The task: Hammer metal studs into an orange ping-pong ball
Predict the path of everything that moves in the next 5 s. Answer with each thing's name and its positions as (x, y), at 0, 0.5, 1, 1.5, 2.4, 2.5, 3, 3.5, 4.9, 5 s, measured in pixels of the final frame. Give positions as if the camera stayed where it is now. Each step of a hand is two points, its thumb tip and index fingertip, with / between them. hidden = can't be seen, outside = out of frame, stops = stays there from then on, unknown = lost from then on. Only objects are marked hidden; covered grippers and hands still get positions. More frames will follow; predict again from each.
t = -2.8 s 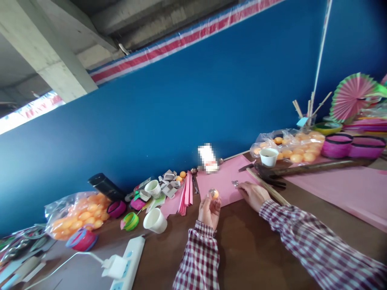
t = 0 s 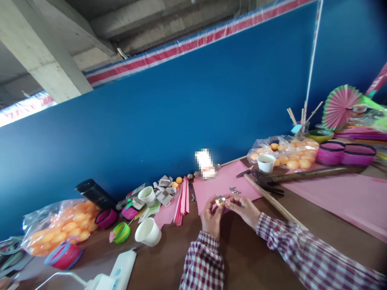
right hand: (226, 203)/(226, 207) (226, 204)/(226, 208) (227, 203)/(225, 207) (227, 203)/(226, 208) (227, 204)/(225, 207) (226, 204)/(224, 206) (227, 203)/(224, 206) (227, 204)/(225, 207) (226, 205)/(222, 198) (226, 205)/(222, 198)

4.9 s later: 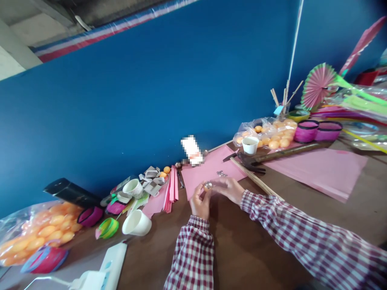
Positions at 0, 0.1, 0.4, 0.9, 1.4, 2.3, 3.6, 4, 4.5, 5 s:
left hand: (211, 189)/(206, 181) (211, 189)/(206, 181) (212, 190)/(207, 181) (208, 189)/(205, 180) (203, 186)/(205, 182) (203, 186)/(203, 182) (206, 187)/(203, 181) stops
right hand: (212, 188)/(209, 182) (212, 188)/(209, 182) (211, 187)/(210, 182) (211, 188)/(208, 181) (212, 188)/(208, 180) (218, 179)/(213, 171) (213, 182)/(213, 183) (212, 186)/(212, 187) stops

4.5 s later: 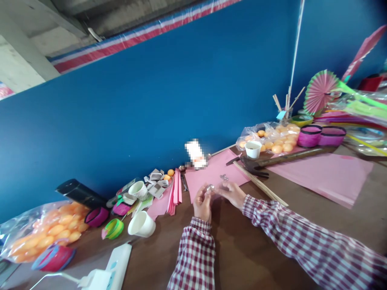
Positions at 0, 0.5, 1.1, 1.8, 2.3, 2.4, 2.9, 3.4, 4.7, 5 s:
orange ping-pong ball with metal studs: (210, 189) (210, 189) (210, 190) (210, 190) (210, 190) (210, 190) (210, 190) (210, 190) (199, 189) (193, 188)
small hammer with light wooden handle: (255, 180) (255, 180) (255, 180) (255, 180) (255, 180) (255, 180) (255, 180) (255, 180) (246, 173) (229, 196)
left hand: (210, 190)/(207, 183) (210, 190)/(207, 183) (209, 191)/(207, 183) (210, 191)/(207, 184) (210, 191)/(207, 184) (210, 191)/(207, 184) (210, 191)/(207, 184) (211, 192)/(207, 184) (202, 191)/(195, 184) (194, 189)/(189, 184)
right hand: (215, 190)/(214, 192) (214, 190)/(214, 193) (214, 190)/(214, 193) (214, 190)/(215, 193) (214, 190)/(210, 188) (214, 190)/(210, 187) (214, 191)/(210, 188) (213, 190)/(211, 188) (249, 182)/(243, 175) (230, 198)/(227, 199)

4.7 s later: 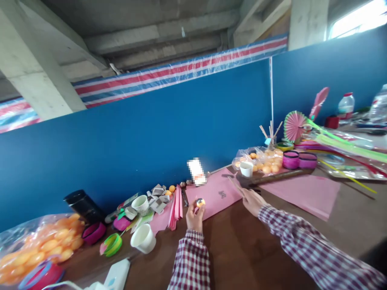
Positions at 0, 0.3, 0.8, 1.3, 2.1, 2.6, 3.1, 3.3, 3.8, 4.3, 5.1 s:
orange ping-pong ball with metal studs: (200, 203) (194, 202) stops
small hammer with light wooden handle: (241, 188) (228, 205) (224, 217) (223, 219) (223, 212) stops
left hand: (203, 204)/(197, 198) (196, 202)/(191, 198) (196, 203)/(190, 199) (194, 204)/(190, 200) (191, 202)/(189, 201) (190, 202)/(190, 202) (190, 203)/(189, 199) (189, 203)/(188, 200) (191, 203)/(188, 200) (192, 203)/(187, 198) (196, 203)/(190, 197)
right hand: (244, 197)/(239, 191) (228, 209)/(226, 211) (226, 220)/(219, 207) stops

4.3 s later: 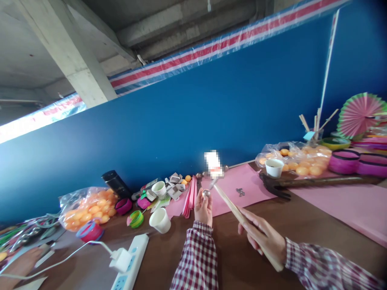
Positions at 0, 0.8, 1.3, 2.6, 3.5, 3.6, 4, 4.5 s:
orange ping-pong ball with metal studs: (206, 194) (208, 196) (209, 196) (217, 197) (217, 197) (216, 196) (218, 198) (223, 199)
small hammer with light wooden handle: (239, 217) (240, 217) (241, 217) (269, 197) (266, 191) stops
left hand: (206, 197)/(202, 190) (210, 197)/(205, 190) (211, 197)/(206, 190) (216, 197)/(214, 193) (217, 197)/(215, 193) (215, 197)/(214, 193) (216, 197)/(215, 193) (220, 199)/(219, 193)
right hand: (243, 221)/(236, 205) (244, 221)/(235, 205) (243, 221)/(234, 206) (279, 210)/(271, 196) unknown

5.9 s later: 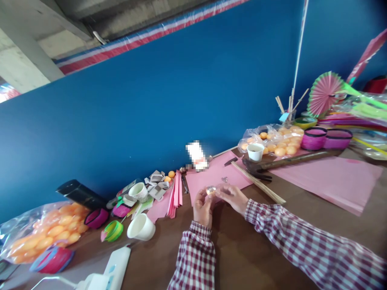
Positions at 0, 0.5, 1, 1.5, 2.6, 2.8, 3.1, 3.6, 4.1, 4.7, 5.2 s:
left hand: (212, 195)/(208, 188) (212, 195)/(207, 188) (212, 194)/(208, 188) (212, 195)/(207, 188) (211, 195)/(207, 188) (211, 195)/(207, 189) (212, 195)/(207, 189) (212, 195)/(207, 188) (212, 195)/(207, 188) (205, 192)/(203, 189) (202, 192)/(202, 188)
right hand: (216, 192)/(215, 194) (216, 193)/(215, 195) (217, 193)/(214, 195) (216, 194)/(216, 197) (215, 194)/(216, 196) (215, 194)/(216, 195) (215, 195)/(216, 195) (216, 194)/(217, 194) (215, 193)/(217, 194) (224, 183)/(222, 181) (229, 183)/(227, 185)

